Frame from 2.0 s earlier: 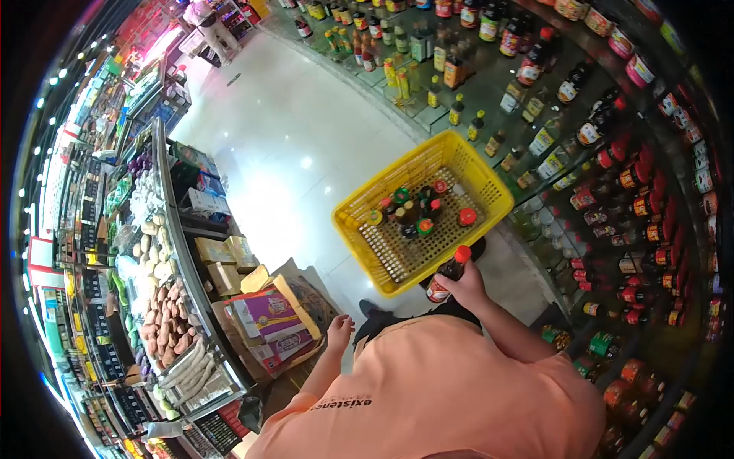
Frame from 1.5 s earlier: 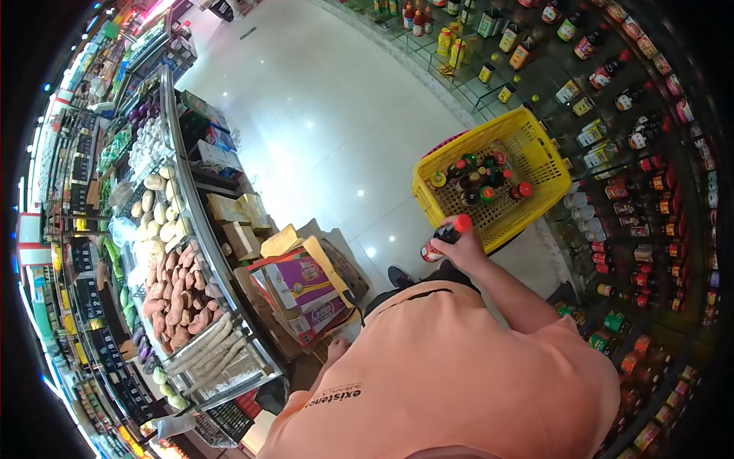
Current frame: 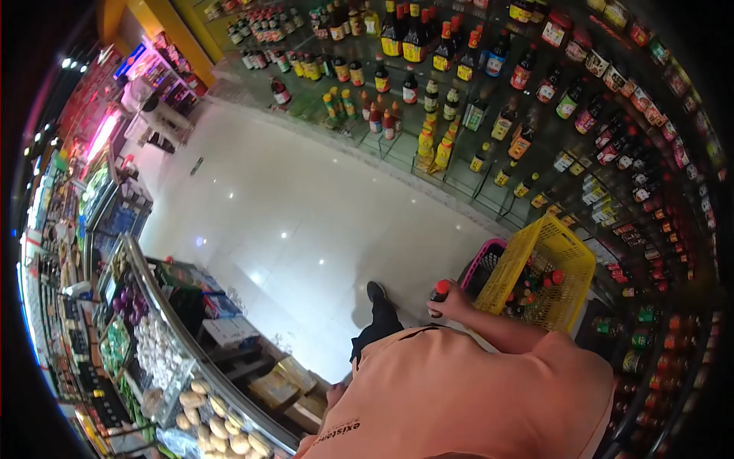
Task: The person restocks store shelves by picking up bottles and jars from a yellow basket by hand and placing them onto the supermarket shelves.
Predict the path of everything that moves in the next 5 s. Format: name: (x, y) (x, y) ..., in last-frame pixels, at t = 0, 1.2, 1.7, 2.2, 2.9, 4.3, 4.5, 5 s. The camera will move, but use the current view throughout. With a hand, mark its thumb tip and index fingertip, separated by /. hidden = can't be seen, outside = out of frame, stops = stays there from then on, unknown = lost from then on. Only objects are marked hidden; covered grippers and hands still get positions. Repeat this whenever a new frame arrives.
dark sauce bottle with red cap and red-white label: (439, 298) (550, 98) stops
tall dark bottle with red cap and white-orange label: hidden hidden hidden hidden (542, 271) (570, 180) (542, 153) (500, 111)
left hand: (336, 397)/(333, 393) (349, 239)/(347, 243) (366, 216)/(364, 221) (360, 177)/(359, 177) (403, 165)/(400, 166) (533, 168)/(535, 158) (513, 150)/(514, 155) (469, 102)/(473, 122)
right hand: (430, 303)/(438, 290) (550, 80)/(561, 82) (548, 76)/(562, 77) (546, 72)/(555, 74) (547, 272)/(550, 279) (598, 190)/(596, 187) (571, 152)/(568, 153) (520, 112)/(519, 114)

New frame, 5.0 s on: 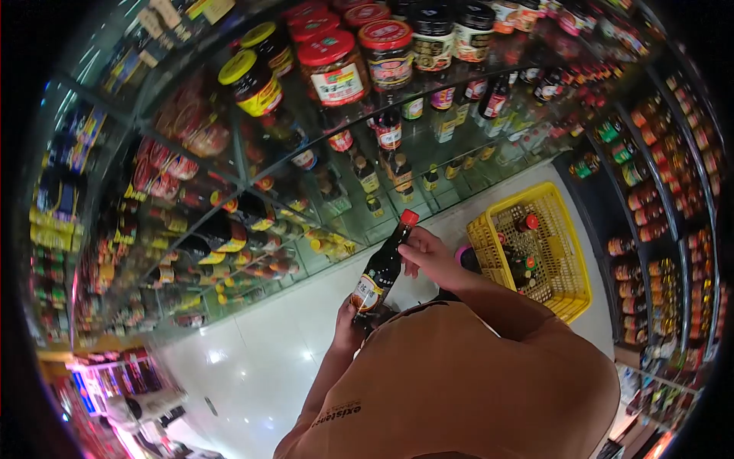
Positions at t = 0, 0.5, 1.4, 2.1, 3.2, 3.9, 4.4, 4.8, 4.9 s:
tall dark bottle with red cap and white-orange label: (383, 266) (479, 222) (532, 84) hidden hidden hidden hidden hidden hidden
green and black sauce pouch: hidden hidden hidden hidden (549, 246) (398, 301) (256, 376) (244, 360) (241, 347)
left hand: (352, 306)/(371, 295) (457, 267)/(444, 228) (371, 356)/(370, 356) (369, 347)/(364, 344) (401, 319)/(399, 317) (383, 334)/(375, 325) (297, 378)/(259, 364) (269, 361)/(246, 344) (253, 351)/(236, 338)
right hand: (404, 247)/(402, 243) (486, 215)/(495, 195) (527, 83)/(540, 69) (544, 129)/(553, 121) (560, 248)/(558, 240) (427, 281)/(415, 269) (269, 374)/(258, 373) (234, 354)/(221, 351) (223, 331)/(210, 327)

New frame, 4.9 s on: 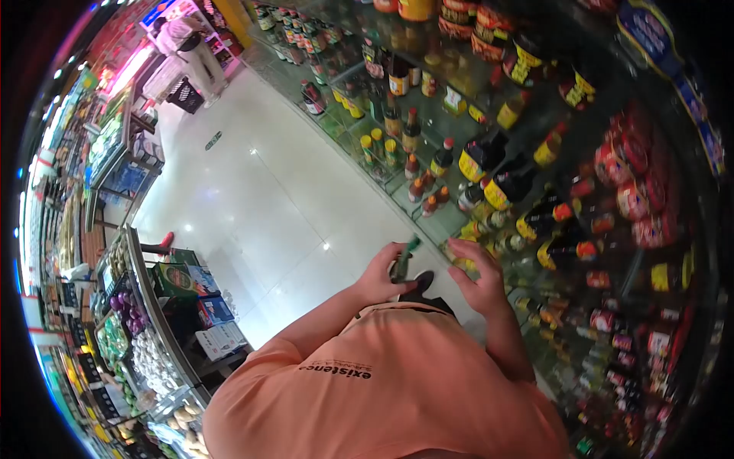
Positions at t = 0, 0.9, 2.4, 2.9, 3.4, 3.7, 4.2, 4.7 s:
green and black sauce pouch: (403, 262) (348, 54) hidden hidden hidden hidden hidden hidden
left hand: (410, 284)/(408, 247) (367, 61)/(344, 55) (367, 227)/(365, 225) (419, 310)/(418, 307) (450, 311)/(446, 308) (467, 302)/(463, 300) (439, 332)/(437, 325) (416, 368)/(412, 362)
right hand: (452, 268)/(454, 250) (453, 233)/(455, 221) (390, 385)/(390, 386) (390, 397)/(390, 395) (419, 412)/(417, 410) (475, 423)/(474, 423) (486, 432)/(487, 436) (496, 432)/(493, 434)

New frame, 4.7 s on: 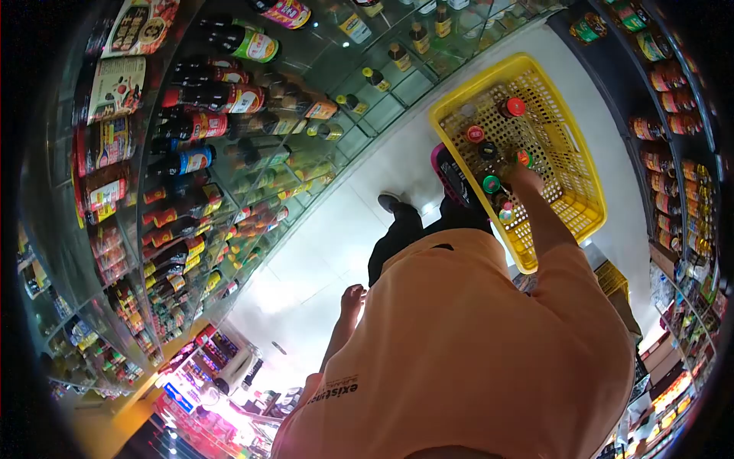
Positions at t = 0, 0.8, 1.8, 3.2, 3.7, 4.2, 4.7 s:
yellow oil bottle with gold cap: (508, 184) (327, 278) (219, 322) (157, 283) (159, 271) hidden hidden
left hand: (362, 288)/(362, 286) (331, 282)/(315, 256) (233, 313)/(228, 314) (166, 266)/(166, 272) (171, 261)/(168, 267) (201, 286)/(198, 287) (307, 276)/(305, 273)
right hand: (509, 174)/(519, 172) (359, 240)/(343, 227) (251, 296)/(245, 289) (337, 243)/(344, 240) (354, 262)/(357, 259) (387, 249)/(390, 248) (522, 191)/(530, 194)

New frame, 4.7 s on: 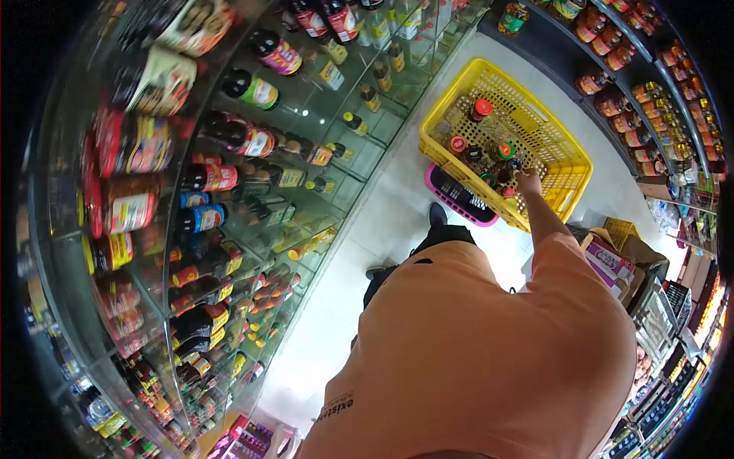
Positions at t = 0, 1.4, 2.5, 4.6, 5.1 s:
amber bottle with orange-white label: (515, 180) (414, 223) (261, 373) hidden hidden
left hand: (344, 323)/(340, 322) (381, 276)/(370, 240) (268, 386)/(250, 378) (345, 333)/(345, 330) (361, 309)/(359, 306)
right hand: (516, 171)/(523, 173) (446, 157)/(444, 159) (265, 388)/(247, 375) (490, 187)/(495, 183) (499, 200)/(504, 186)

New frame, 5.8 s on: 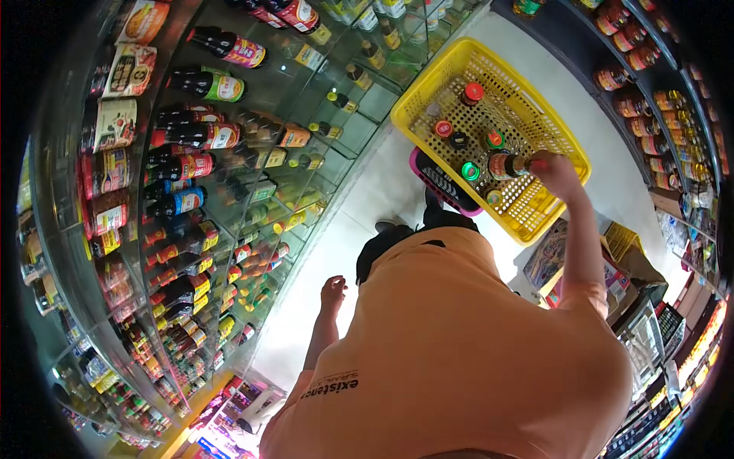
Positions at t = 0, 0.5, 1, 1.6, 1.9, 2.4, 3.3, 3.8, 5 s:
soy sauce bottle with red and teal checkered label: (513, 166) (383, 259) (316, 375) (305, 410) (287, 398) (261, 402) (252, 422) (226, 412) (192, 380)
left hand: (344, 280)/(343, 277) (351, 303)/(351, 253) (336, 397)/(313, 376) (325, 422)/(310, 412) (305, 409)/(296, 400) (266, 404)/(261, 399) (250, 425)/(253, 422) (223, 415)/(226, 412) (193, 380)/(189, 379)
right hand: (537, 166)/(534, 161) (432, 219)/(414, 207) (308, 363)/(291, 341) (305, 411)/(299, 404) (287, 402)/(282, 396) (265, 403)/(252, 400) (268, 379)/(266, 373) (264, 343)/(266, 340) (268, 367)/(270, 364)

